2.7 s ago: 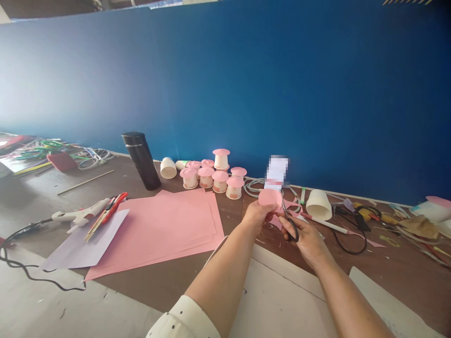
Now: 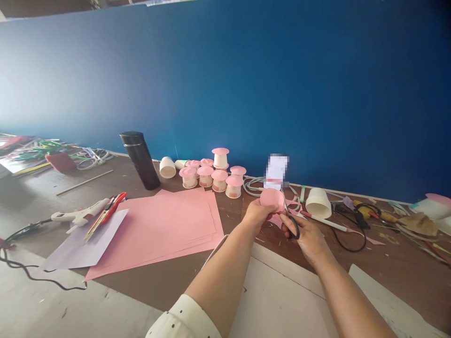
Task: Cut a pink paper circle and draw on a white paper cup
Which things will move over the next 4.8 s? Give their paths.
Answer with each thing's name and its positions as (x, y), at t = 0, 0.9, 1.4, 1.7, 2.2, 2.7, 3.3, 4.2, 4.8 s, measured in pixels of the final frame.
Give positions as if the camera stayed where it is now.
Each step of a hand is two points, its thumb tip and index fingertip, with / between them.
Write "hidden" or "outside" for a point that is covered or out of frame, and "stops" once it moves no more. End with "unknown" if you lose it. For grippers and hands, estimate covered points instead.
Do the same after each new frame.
pink paper circle: (271, 198) (271, 198) (280, 200) (286, 205) (286, 204) (270, 201) (265, 194) (266, 197) (266, 198)
black-handled scissors: (290, 219) (290, 218) (308, 211) (309, 212) (310, 213) (295, 215) (285, 219) stops
left hand: (280, 206)/(276, 202) (280, 205)/(274, 202) (283, 206)/(278, 205) (289, 213)/(286, 209) (289, 208)/(285, 204) (280, 202)/(276, 202) (275, 196)/(271, 196) (276, 200)/(273, 199) (276, 201)/(273, 201)
right hand: (281, 215)/(280, 226) (279, 215)/(279, 222) (294, 210)/(295, 200) (296, 210)/(297, 202) (299, 210)/(298, 203) (290, 211)/(285, 204) (279, 215)/(271, 214) stops

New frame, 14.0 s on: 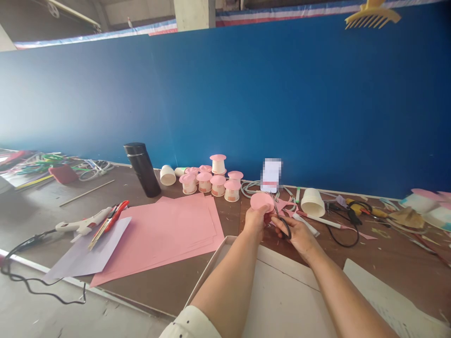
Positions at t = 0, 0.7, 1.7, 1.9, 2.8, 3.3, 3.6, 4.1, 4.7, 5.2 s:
pink paper circle: (262, 202) (262, 202) (262, 201) (262, 201) (254, 197) (255, 196) (259, 196) (260, 193) (259, 189) (260, 189)
black-handled scissors: (280, 221) (280, 221) (280, 220) (280, 220) (284, 217) (281, 218) (284, 216) (291, 215) (281, 218) (280, 217)
left hand: (271, 205)/(269, 203) (272, 205)/(269, 204) (271, 204)/(268, 204) (270, 205)/(269, 204) (260, 199)/(260, 199) (263, 200)/(260, 200) (266, 201)/(260, 199) (266, 200)/(261, 201) (260, 197)/(258, 199) (263, 196)/(261, 201)
right hand: (271, 219)/(270, 222) (271, 218)/(270, 222) (271, 219)/(270, 223) (271, 219)/(270, 222) (275, 216)/(273, 218) (273, 216)/(271, 215) (275, 216)/(273, 213) (281, 213)/(282, 208) (274, 218)/(270, 212) (273, 219)/(270, 214)

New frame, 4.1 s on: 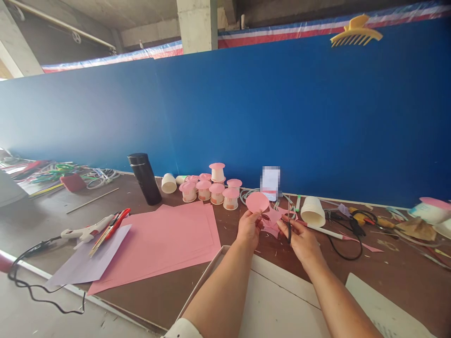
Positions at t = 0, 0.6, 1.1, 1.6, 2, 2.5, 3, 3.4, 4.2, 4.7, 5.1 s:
pink paper circle: (257, 202) (256, 197) (257, 198) (227, 181) (231, 186) (230, 187) (230, 189) (233, 192) (263, 196) (267, 199) (268, 200)
black-handled scissors: (289, 224) (279, 227) stops
left hand: (263, 208)/(259, 210) (257, 205)/(255, 207) (259, 205)/(258, 210) (228, 187)/(226, 190) (228, 191)/(225, 194) unknown
right hand: (278, 222)/(280, 217) (270, 228)/(268, 221) (270, 229)/(268, 223) (271, 229)/(270, 222) (272, 232)/(270, 225) (271, 233)/(269, 227) (270, 232)/(269, 230) (270, 230)/(269, 224) (272, 227)/(266, 222) (270, 231)/(265, 226) (270, 230)/(266, 228)

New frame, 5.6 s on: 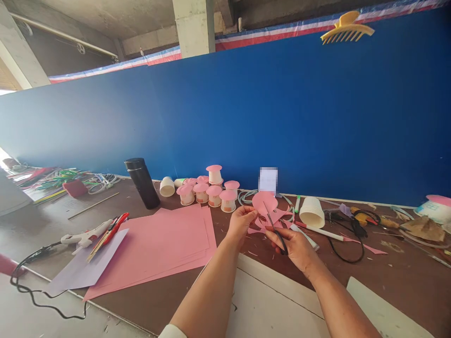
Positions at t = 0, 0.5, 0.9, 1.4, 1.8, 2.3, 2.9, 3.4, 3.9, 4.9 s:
pink paper circle: (264, 202) (265, 203) (262, 203) (260, 198) (270, 205) (277, 218) (272, 221) (273, 222) (271, 214) (274, 211)
black-handled scissors: (274, 229) (275, 229) (273, 232) (280, 233) (273, 232) (275, 240) (271, 244) (273, 247) (275, 244) (275, 244)
white glue pen: (306, 238) (306, 238) (306, 238) (306, 238) (306, 238) (306, 238) (306, 238) (306, 238) (300, 234) (307, 220)
left hand: (260, 209)/(255, 212) (260, 210)/(256, 213) (257, 209)/(253, 213) (256, 207)/(253, 210) (264, 212)/(261, 215) (268, 226)/(266, 226) (265, 230)/(264, 228) (266, 231)/(265, 230) (262, 221)/(261, 222) (265, 216)/(264, 212)
right hand: (266, 233)/(264, 229) (266, 232)/(265, 231) (265, 237)/(264, 233) (277, 240)/(290, 244) (267, 234)/(279, 241) (272, 241)/(277, 245) (273, 242)/(275, 246) (281, 243)/(280, 248) (295, 236)/(303, 225) (287, 217)/(293, 220)

